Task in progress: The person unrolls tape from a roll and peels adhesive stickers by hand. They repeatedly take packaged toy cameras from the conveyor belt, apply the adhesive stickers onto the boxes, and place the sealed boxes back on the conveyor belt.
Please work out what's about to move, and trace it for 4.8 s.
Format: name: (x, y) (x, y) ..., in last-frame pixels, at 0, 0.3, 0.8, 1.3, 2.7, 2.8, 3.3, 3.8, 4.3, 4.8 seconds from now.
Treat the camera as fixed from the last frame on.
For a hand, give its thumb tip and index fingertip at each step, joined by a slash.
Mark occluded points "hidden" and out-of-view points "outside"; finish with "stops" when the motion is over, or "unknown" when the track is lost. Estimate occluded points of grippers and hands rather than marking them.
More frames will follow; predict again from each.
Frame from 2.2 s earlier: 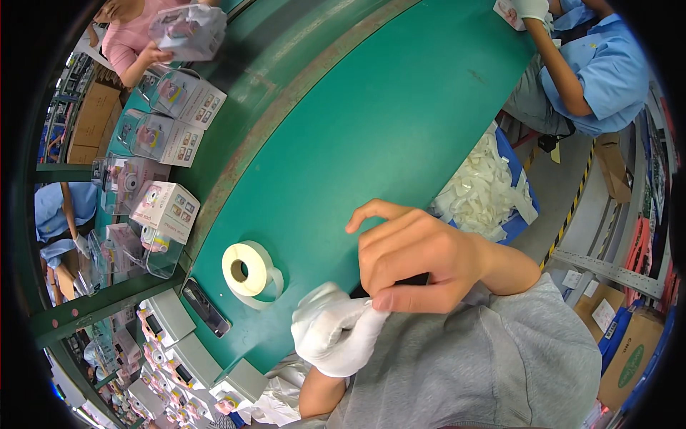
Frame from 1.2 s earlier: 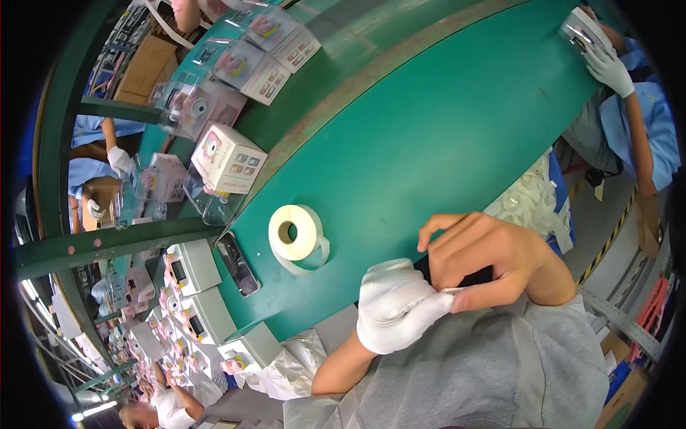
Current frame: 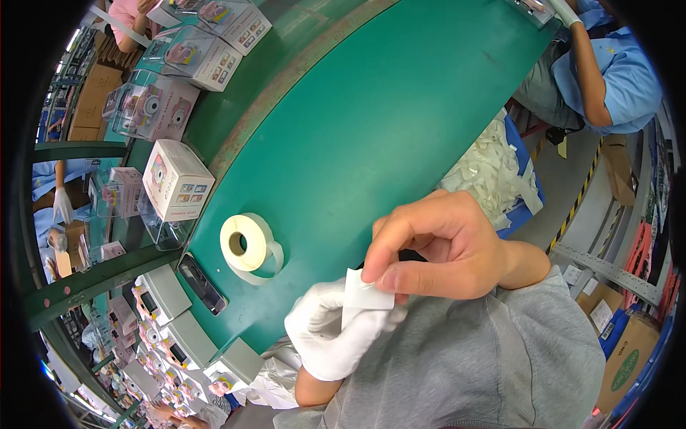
white sticker backing strip: (367, 295) (374, 300) (379, 300) (387, 306) (370, 293) (361, 288) (368, 254) (314, 228) (232, 281) (223, 279)
boxed toy camera with clear lid: (175, 191) (175, 191) (175, 191) (175, 191) (175, 191) (175, 191) (175, 191) (175, 191) (160, 202) (167, 187)
left hand: (366, 303)/(367, 288) (370, 306)/(368, 301) (359, 294)/(356, 298) (387, 298)/(377, 300) (359, 299)/(372, 288) (357, 297)/(364, 279) (354, 271)/(359, 252) (288, 229)/(313, 226) (167, 266)/(172, 253) (164, 268)/(166, 251)
right hand: (390, 284)/(373, 281) (396, 314)/(367, 293) (382, 311)/(373, 296) (391, 301)/(400, 292) (395, 280)/(381, 282) (389, 282)/(370, 287) (385, 264)/(369, 270) (364, 249)/(363, 254) (172, 210)/(123, 176) (173, 202)/(119, 172)

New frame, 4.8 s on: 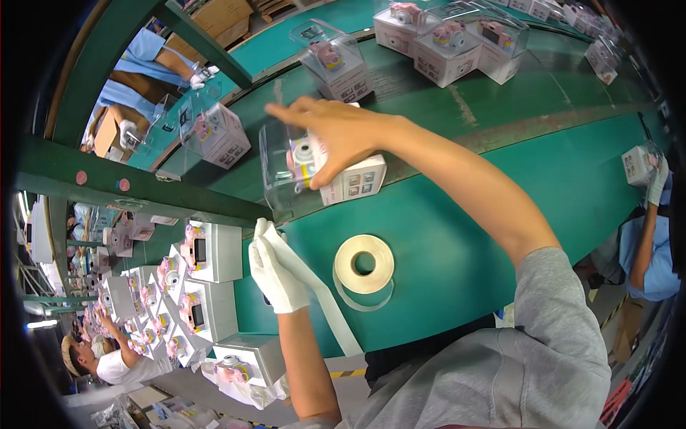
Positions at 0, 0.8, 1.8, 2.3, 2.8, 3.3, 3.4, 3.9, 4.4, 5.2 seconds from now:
white sticker backing strip: (319, 287) (439, 306) (401, 309) (393, 310) (408, 304) (406, 307) (412, 309) (378, 290) (350, 297) (326, 302)
boxed toy camera with clear lid: (322, 163) (461, 214) (431, 212) (432, 221) (442, 204) (444, 204) (446, 203) (545, 164) (530, 154) (530, 154)
boxed toy camera with clear lid: (445, 51) (445, 51) (445, 51) (445, 51) (445, 51) (445, 51) (445, 51) (445, 51) (445, 51) (372, 83)
left hand: (257, 238)/(263, 222) (434, 251)/(428, 245) (401, 263)/(408, 251) (395, 260)/(401, 251) (409, 258)/(413, 247) (410, 256)/(412, 247) (416, 256)/(416, 247) (367, 235)/(377, 245) (340, 273)/(344, 283) (318, 289)/(322, 297)
right hand: (325, 183)/(277, 106) (501, 276)/(506, 272) (445, 274)/(446, 275) (445, 282)/(443, 286) (454, 258)/(449, 268) (442, 262)/(492, 223) (430, 266)/(499, 213) (525, 199)/(593, 180) (367, 104)/(419, 29) (374, 95)/(397, 22)

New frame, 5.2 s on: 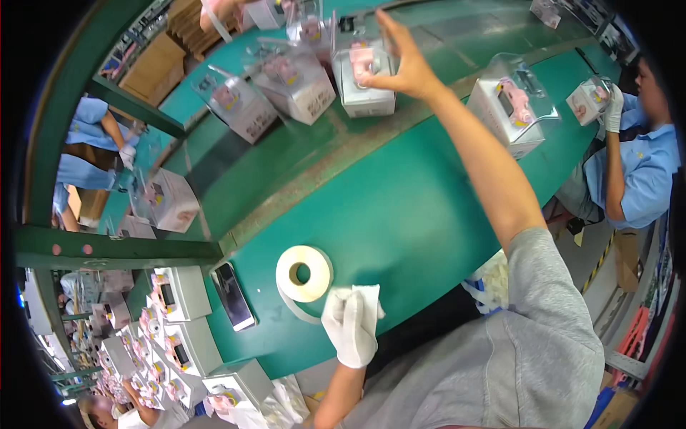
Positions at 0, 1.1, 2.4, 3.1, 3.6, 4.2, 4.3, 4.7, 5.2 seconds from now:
white sticker backing strip: (368, 306) (387, 313) (456, 327) (462, 308) (456, 309) (458, 270) (446, 265) (439, 276) (437, 275)
boxed toy camera with clear lid: (364, 70) (405, 157) (402, 165) stops
left hand: (355, 292)/(361, 302) (367, 304)/(377, 309) (445, 333)/(444, 330) (453, 316)/(449, 308) (449, 315)/(447, 309) (415, 257)/(393, 226) (416, 243)/(393, 183) (396, 224)/(407, 168) (399, 215)/(407, 172)
right hand: (371, 79)/(388, 10) (421, 201)/(433, 103) (455, 333)/(461, 326) (460, 313)/(469, 308) (455, 316)/(465, 309) (453, 251)/(456, 249) (436, 239)/(442, 237) (412, 227)/(418, 223) (412, 220)/(421, 219)

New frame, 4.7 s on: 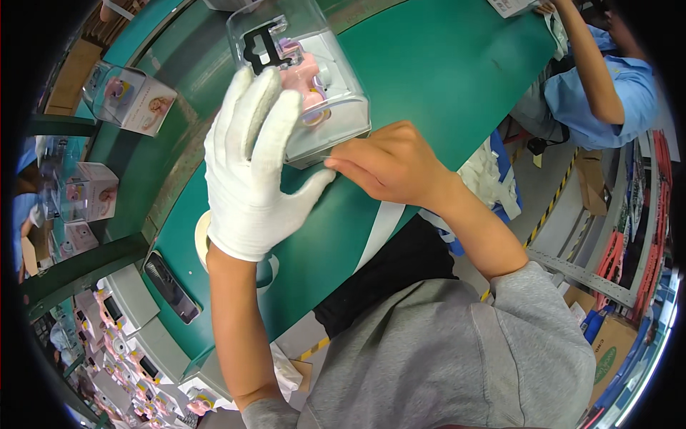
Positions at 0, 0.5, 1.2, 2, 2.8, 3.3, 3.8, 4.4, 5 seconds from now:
white sticker backing strip: (382, 227) (378, 229) (372, 250) (310, 250) (457, 123) (477, 167) (456, 222) (330, 347) (316, 344)
boxed toy camera with clear lid: (302, 84) (302, 85) (292, 81) (218, 128) (454, 2) (439, 7) stops
boxed toy camera with clear lid: outside outside outside outside outside (157, 54) (211, 114) (223, 138) (223, 138)
left hand: (313, 164)/(300, 86) (316, 150)/(301, 93) (310, 147)/(297, 105) (259, 175)/(167, 174) (221, 24)/(185, 9) (161, 88)/(145, 86) (226, 171)/(207, 174) (334, 335)/(324, 339) (320, 338)/(311, 343)
right hand: (337, 164)/(344, 159) (335, 156)/(346, 153) (340, 160)/(363, 155) (281, 194)/(280, 192) (471, 65)/(471, 66) (498, 105)/(501, 107) (465, 174)/(470, 174) (332, 358)/(339, 349) (304, 371)/(322, 343)

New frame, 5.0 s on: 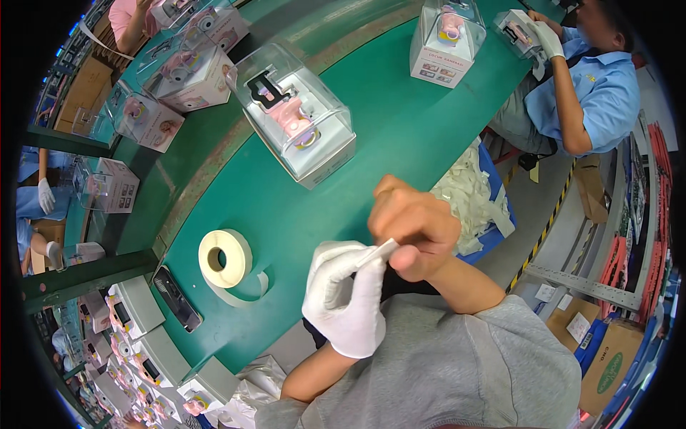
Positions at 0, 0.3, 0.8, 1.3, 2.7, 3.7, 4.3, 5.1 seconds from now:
white sticker backing strip: (381, 251) (370, 255) (334, 238) (380, 236) (412, 192) (404, 229) (326, 328) (305, 335)
boxed toy camera with clear lid: (294, 116) (294, 116) (294, 116) (257, 144) (379, 58) (364, 53) stops
boxed toy camera with clear lid: (188, 73) (188, 73) (188, 73) (188, 73) (188, 73) (230, 112) (257, 159) (257, 159)
left hand: (378, 259)/(373, 258) (372, 260)/(359, 257) (334, 248)/(327, 249) (304, 201)/(257, 164) (374, 123)/(339, 71) (235, 146)/(225, 150) (316, 328)/(313, 324) (311, 341)/(303, 340)
right hand: (377, 262)/(387, 247) (365, 258)/(368, 250) (333, 246)/(345, 242) (310, 200)/(320, 192) (410, 132)/(409, 135) (413, 154)/(413, 159) (320, 334)/(324, 328) (294, 345)/(312, 340)

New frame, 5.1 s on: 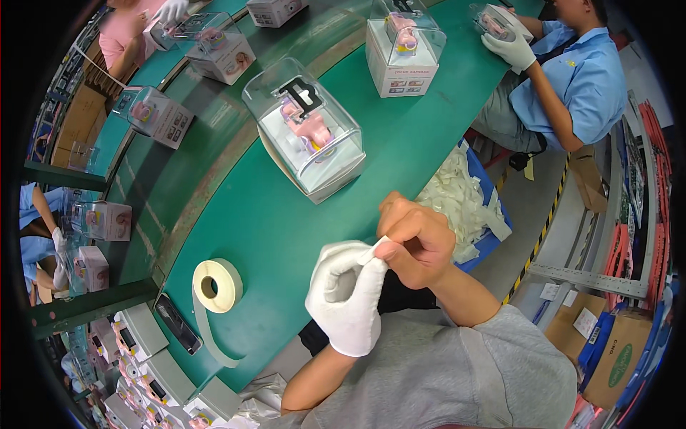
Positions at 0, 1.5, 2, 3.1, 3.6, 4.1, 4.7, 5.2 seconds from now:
white sticker backing strip: (377, 247) (361, 256) (366, 270) (385, 239) (386, 241) (397, 278) (342, 404) (347, 395)
boxed toy camera with clear lid: (304, 129) (273, 154) (275, 151) (318, 108) stops
boxed toy camera with clear lid: (218, 50) (218, 50) (218, 50) (223, 27) (216, 37) (207, 221) (226, 256) (226, 256)
left hand: (379, 259)/(373, 256) (314, 204)/(268, 194) (312, 208)/(243, 163) (247, 40)/(237, 39) (215, 54)/(206, 54) (245, 253)/(234, 255) (319, 389)/(312, 386) (335, 385)/(327, 386)
right hand: (371, 252)/(385, 249) (347, 209)/(367, 209) (333, 221)/(337, 219) (380, 181)/(385, 184) (376, 179)/(382, 179) (398, 226)/(402, 237) (320, 394)/(321, 391) (322, 399)/(338, 391)

